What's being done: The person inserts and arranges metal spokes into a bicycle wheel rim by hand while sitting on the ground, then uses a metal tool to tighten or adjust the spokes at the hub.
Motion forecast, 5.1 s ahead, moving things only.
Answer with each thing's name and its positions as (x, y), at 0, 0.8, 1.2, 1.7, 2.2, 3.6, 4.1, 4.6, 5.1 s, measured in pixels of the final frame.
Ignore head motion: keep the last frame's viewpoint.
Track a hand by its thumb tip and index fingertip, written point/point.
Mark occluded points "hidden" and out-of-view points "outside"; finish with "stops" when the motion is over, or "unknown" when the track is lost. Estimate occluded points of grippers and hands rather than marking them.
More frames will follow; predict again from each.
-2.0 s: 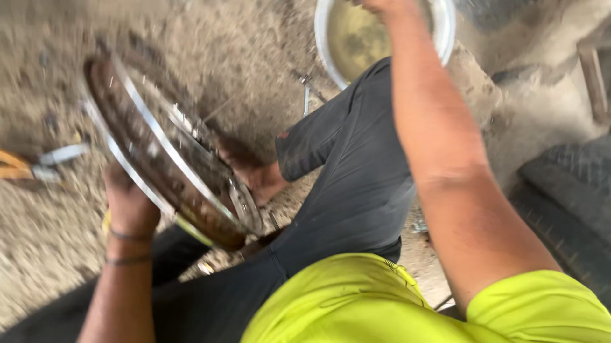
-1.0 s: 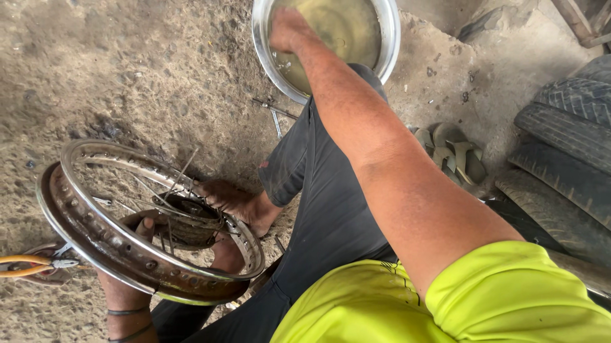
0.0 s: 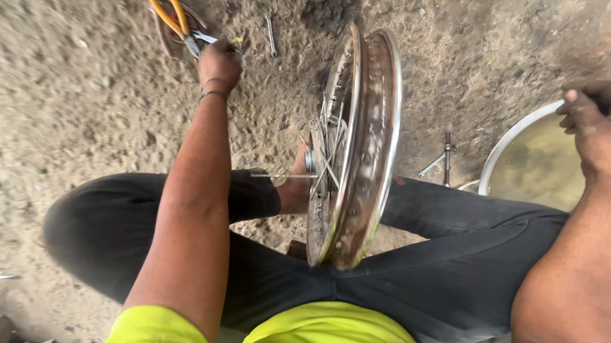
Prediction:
rusty metal wheel rim with hub and spokes: (355, 148) (355, 148) (355, 148) (355, 148) hidden (330, 177) (330, 181) (325, 174) (332, 182)
small silver open-end wrench: (271, 34) hidden hidden (496, 123) (467, 106) (361, 132) (355, 105) (362, 101) (370, 96)
small dark scrubbing pad: (594, 95) (545, 126) (530, 181) (513, 274) (500, 249) hidden hidden hidden hidden
left hand: (239, 48)/(235, 44) (278, 70)/(269, 63) unknown
right hand: (564, 94)/(566, 96) (530, 122)/(541, 113) (502, 177)/(505, 166) (579, 266)/(527, 253) (549, 239)/(516, 229) (395, 200)/(382, 199) (391, 216)/(385, 191) (368, 198)/(358, 192) (378, 185)/(378, 168)

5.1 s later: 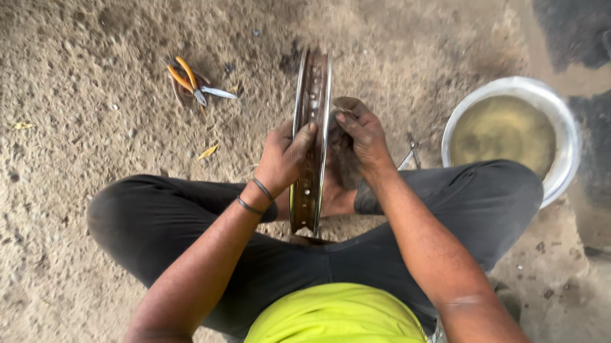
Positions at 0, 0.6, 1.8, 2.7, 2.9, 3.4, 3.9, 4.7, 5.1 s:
rusty metal wheel rim with hub and spokes: (311, 143) (311, 138) (318, 140) (325, 148) (326, 148) (335, 152) (323, 151) (307, 135) (319, 154)
small dark scrubbing pad: hidden hidden hidden hidden hidden hidden hidden (380, 131) (368, 135)
left hand: (312, 126)/(318, 129) (311, 127)/(292, 84) (301, 159)/(307, 105) (293, 186)/(290, 165) (314, 194)/(292, 191) (344, 201)/(327, 169) (289, 156)/(292, 165) (311, 80)/(312, 89) (325, 136)/(323, 142)
right hand: (338, 117)/(337, 108) (325, 116)/(310, 112) (320, 128)/(317, 127) (337, 124)/(313, 134) (334, 124)/(312, 136) (339, 117)/(312, 123) (372, 124)/(358, 126) (388, 104)/(375, 110) (361, 136)/(358, 128)

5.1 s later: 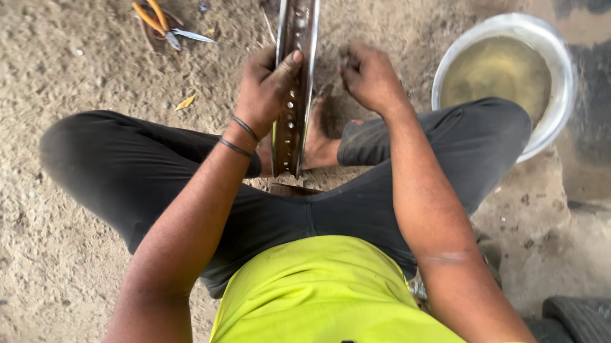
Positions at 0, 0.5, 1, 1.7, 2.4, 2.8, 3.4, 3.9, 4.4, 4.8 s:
rusty metal wheel rim with hub and spokes: (294, 81) (295, 88) (298, 66) (296, 69) (299, 68) (299, 58) (299, 52) stops
small silver open-end wrench: hidden (327, 79) hidden hidden hidden hidden hidden (332, 26) stops
left hand: (298, 56)/(297, 66) (296, 76)/(298, 86) (303, 50)/(292, 54) (302, 47)/(297, 56) (305, 46)/(303, 56) (305, 38)/(302, 51) (304, 29)/(305, 37) (306, 33)/(306, 35) (306, 31)/(304, 39) (302, 28)/(301, 39)
right hand: (342, 66)/(339, 58) (337, 84)/(330, 73) (312, 71)/(306, 61) (310, 87)/(304, 54) (325, 65)/(324, 56) (318, 53)/(319, 52) (319, 50)/(311, 51) (341, 12)/(333, 23) (332, 31)/(329, 33) (356, 23)/(340, 26)

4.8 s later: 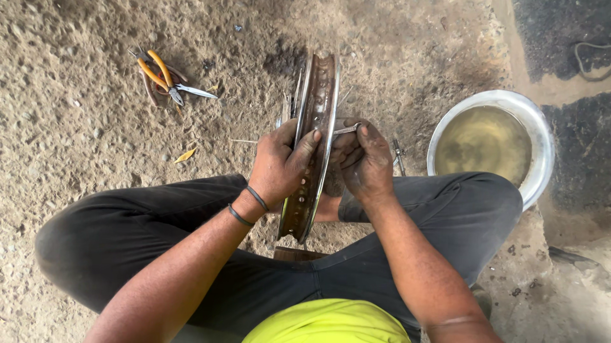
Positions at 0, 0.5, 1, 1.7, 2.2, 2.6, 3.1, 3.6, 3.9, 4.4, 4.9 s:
rusty metal wheel rim with hub and spokes: (309, 149) (320, 150) (310, 149) (309, 155) (311, 156) (312, 157) (307, 155) (310, 151) (311, 149) (300, 164) (298, 158)
small silver open-end wrench: (344, 131) (356, 110) hidden hidden hidden hidden hidden (345, 143) (337, 134) (318, 111) (278, 105)
left hand: (316, 135)/(313, 140) (328, 139)/(320, 149) (321, 136)/(318, 138) (318, 133)/(315, 138) (321, 128)/(316, 135) (320, 135)/(317, 139) (316, 134)/(315, 139) (321, 131)/(317, 132) (323, 132)/(309, 122) (272, 119)/(291, 111) (260, 85)/(265, 85)
right hand: (365, 128)/(349, 128) (389, 72)/(353, 73) (351, 108)/(350, 105) (342, 135)/(343, 133) (335, 141)/(333, 135) (325, 157)/(321, 136) (319, 156)/(315, 142) (344, 135)/(337, 130) (339, 140)/(334, 135) (333, 112)/(333, 110) (347, 115)/(354, 90)

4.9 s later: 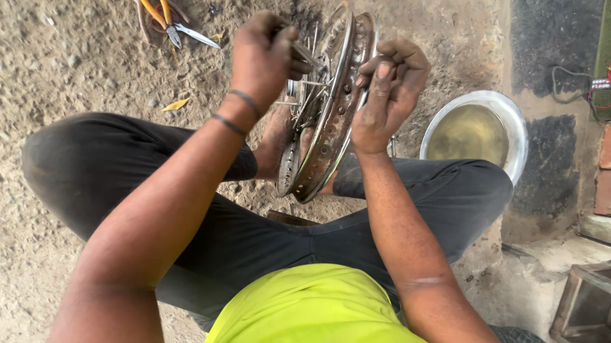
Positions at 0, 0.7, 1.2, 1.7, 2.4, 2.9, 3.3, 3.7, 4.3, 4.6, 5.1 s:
rusty metal wheel rim with hub and spokes: (330, 103) (328, 105) (328, 106) (325, 105) (329, 103) (336, 102) (330, 110) (340, 122) (333, 149) (336, 155) (303, 135)
small silver open-end wrench: (305, 53) (329, 64) hidden hidden (334, 69) (334, 66) (334, 64) (393, 79) (392, 120) (391, 136) (377, 108)
small dark scrubbing pad: hidden hidden hidden hidden hidden hidden hidden hidden (364, 122) (360, 125) (353, 129)
left hand: (291, 26)/(295, 29) (322, 23)/(324, 27) (336, 27)/(333, 20) (338, 32)/(339, 24) (332, 84)/(304, 96) (340, 117)/(330, 115) (312, 69)/(312, 62) (331, 70)/(333, 70) (343, 124)/(336, 126) (345, 126)/(336, 130) (312, 91)/(310, 100)
right hand: (385, 69)/(394, 45) (378, 73)/(383, 54) (377, 73)/(378, 58) (379, 69)/(381, 58) (381, 68)/(378, 64) (386, 68)/(382, 64) (343, 67)/(348, 49) (373, 67)/(368, 60) (385, 105)/(366, 101) (377, 117)/(368, 115) (375, 99)/(361, 95)

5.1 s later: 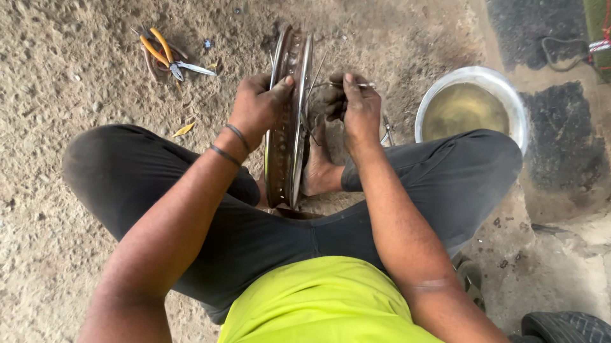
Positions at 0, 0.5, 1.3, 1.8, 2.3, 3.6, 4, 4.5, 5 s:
rusty metal wheel rim with hub and spokes: (288, 118) (280, 120) (278, 105) (289, 95) (290, 101) (292, 102) (294, 103) (298, 101) (299, 101)
small silver open-end wrench: (353, 85) (342, 91) (315, 87) hidden hidden hidden hidden hidden hidden
left hand: (291, 79)/(292, 89) (273, 81)/(273, 96) (268, 72)/(269, 81) (290, 68)/(287, 79) (290, 72)/(293, 82) (297, 67)/(293, 74) (297, 73)/(281, 40) (298, 57)/(287, 19) (294, 56)/(288, 18)
right hand: (349, 76)/(337, 77) (329, 85)/(322, 86) (307, 87)/(310, 86) (310, 69)/(305, 75) (311, 74)/(311, 80) (309, 64)/(310, 54) (298, 73)/(292, 73) (292, 67)/(293, 69) (290, 73)/(287, 72)

